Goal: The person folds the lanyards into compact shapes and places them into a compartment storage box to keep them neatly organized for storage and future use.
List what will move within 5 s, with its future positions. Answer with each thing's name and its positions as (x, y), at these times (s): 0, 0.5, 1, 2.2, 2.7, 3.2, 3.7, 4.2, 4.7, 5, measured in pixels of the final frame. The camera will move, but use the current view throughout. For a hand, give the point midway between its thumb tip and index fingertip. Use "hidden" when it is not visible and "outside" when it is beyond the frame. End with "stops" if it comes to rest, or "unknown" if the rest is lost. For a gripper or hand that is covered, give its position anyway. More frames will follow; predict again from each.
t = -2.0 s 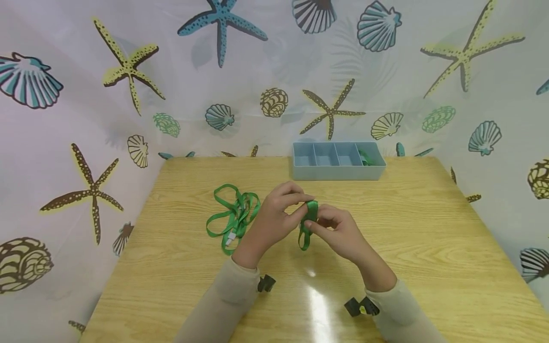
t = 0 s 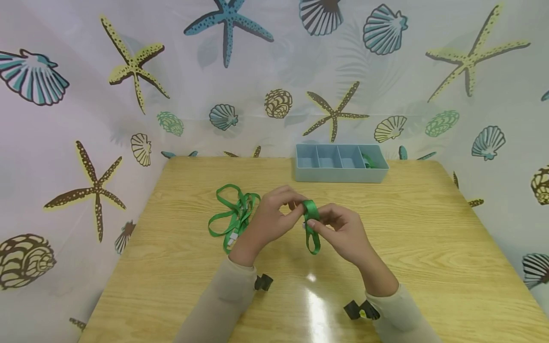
green lanyard: (311, 223) (315, 220) (317, 218) stops
left hand: (308, 203) (311, 207) (313, 209) (317, 215) (317, 216) (317, 222) (316, 220) stops
right hand: (310, 219) (318, 213) (320, 211) (323, 206) stops

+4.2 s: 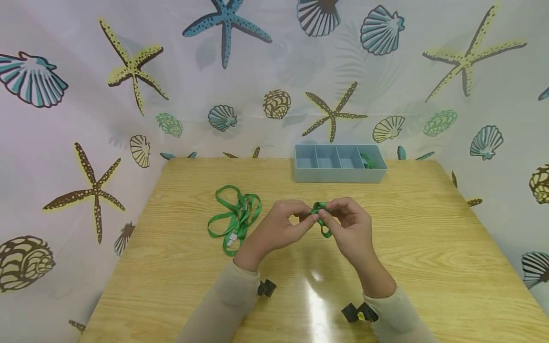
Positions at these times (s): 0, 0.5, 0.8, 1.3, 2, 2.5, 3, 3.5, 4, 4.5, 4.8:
left hand: (315, 221) (315, 220) (312, 218) (308, 214) (302, 214) stops
right hand: (322, 209) (322, 209) (324, 208) (327, 207) (342, 191) (355, 178) (361, 172) (365, 164) (359, 161) stops

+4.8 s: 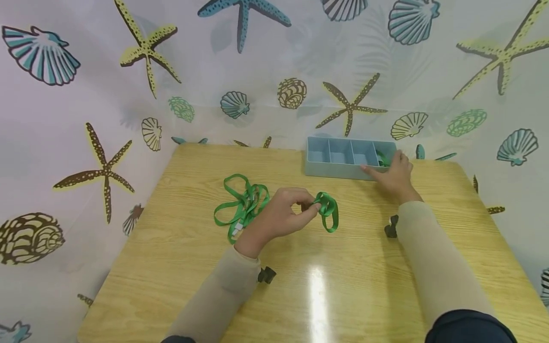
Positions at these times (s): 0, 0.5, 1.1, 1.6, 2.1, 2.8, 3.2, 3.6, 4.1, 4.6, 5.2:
green lanyard: (327, 208) (328, 202) (331, 184) (342, 167) (356, 155) (360, 147) (365, 148) (366, 155) stops
left hand: (313, 210) (317, 204) (321, 187) (336, 168) (353, 155) (356, 143) (363, 145) (369, 150) (355, 150) (342, 143) (294, 144)

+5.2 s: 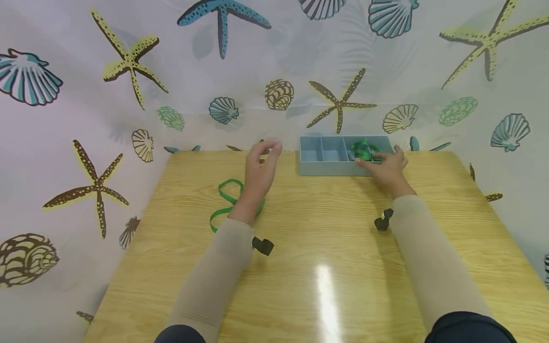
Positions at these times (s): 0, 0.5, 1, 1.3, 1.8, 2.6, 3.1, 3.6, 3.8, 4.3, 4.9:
green lanyard with white clip: (228, 202) (228, 202) (228, 202) (228, 202) (228, 202) (234, 203) (235, 204) (258, 201) (255, 200) (260, 199) (269, 204)
left hand: (282, 146) (252, 154) (238, 162) (238, 167) (248, 199) (238, 228) (239, 227) (268, 209) (281, 201) (282, 198) (284, 197)
right hand: (363, 158) (366, 154) (358, 155) (357, 160) (334, 175) (314, 180) (307, 182) (288, 188) (278, 185) (285, 190) (289, 194)

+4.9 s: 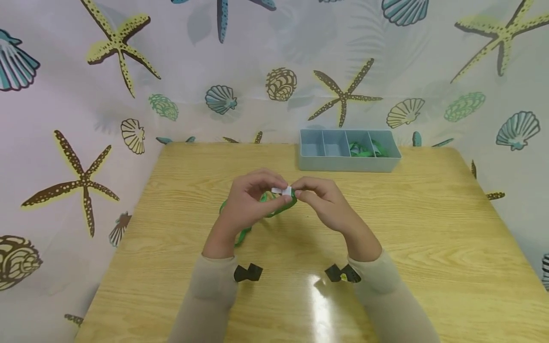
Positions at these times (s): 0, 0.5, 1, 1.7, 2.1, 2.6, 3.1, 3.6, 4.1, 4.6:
green lanyard with white clip: (275, 208) (281, 208) (302, 214) (316, 188) (317, 179) (320, 178) (318, 174) (322, 176) (325, 193) (331, 188)
left hand: (288, 196) (285, 193) (282, 190) (261, 180) (251, 176) (244, 173) (237, 170) (238, 170) (247, 174) (279, 183)
right hand: (292, 193) (294, 196) (293, 185) (313, 180) (326, 177) (336, 172) (350, 168) (359, 168) (353, 182) (332, 185)

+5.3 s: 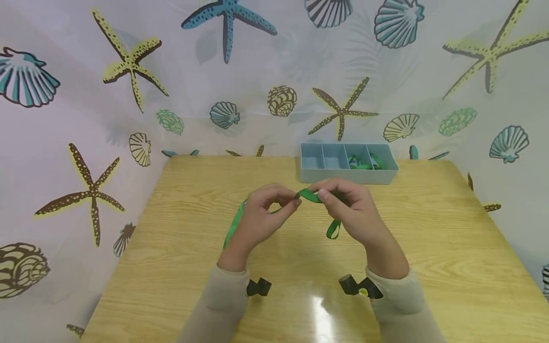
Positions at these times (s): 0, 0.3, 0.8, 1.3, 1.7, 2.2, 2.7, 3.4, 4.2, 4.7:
green lanyard with white clip: (311, 196) (305, 197) (300, 200) (290, 225) (295, 229) (296, 228) (292, 225) (285, 224) stops
left hand: (300, 203) (291, 196) (287, 195) (293, 199) (297, 203) (299, 206) (292, 204) (289, 198) (285, 187) (280, 186)
right hand: (317, 194) (320, 196) (319, 200) (307, 203) (298, 212) (301, 224) (299, 225) (288, 230) (288, 238) (292, 237)

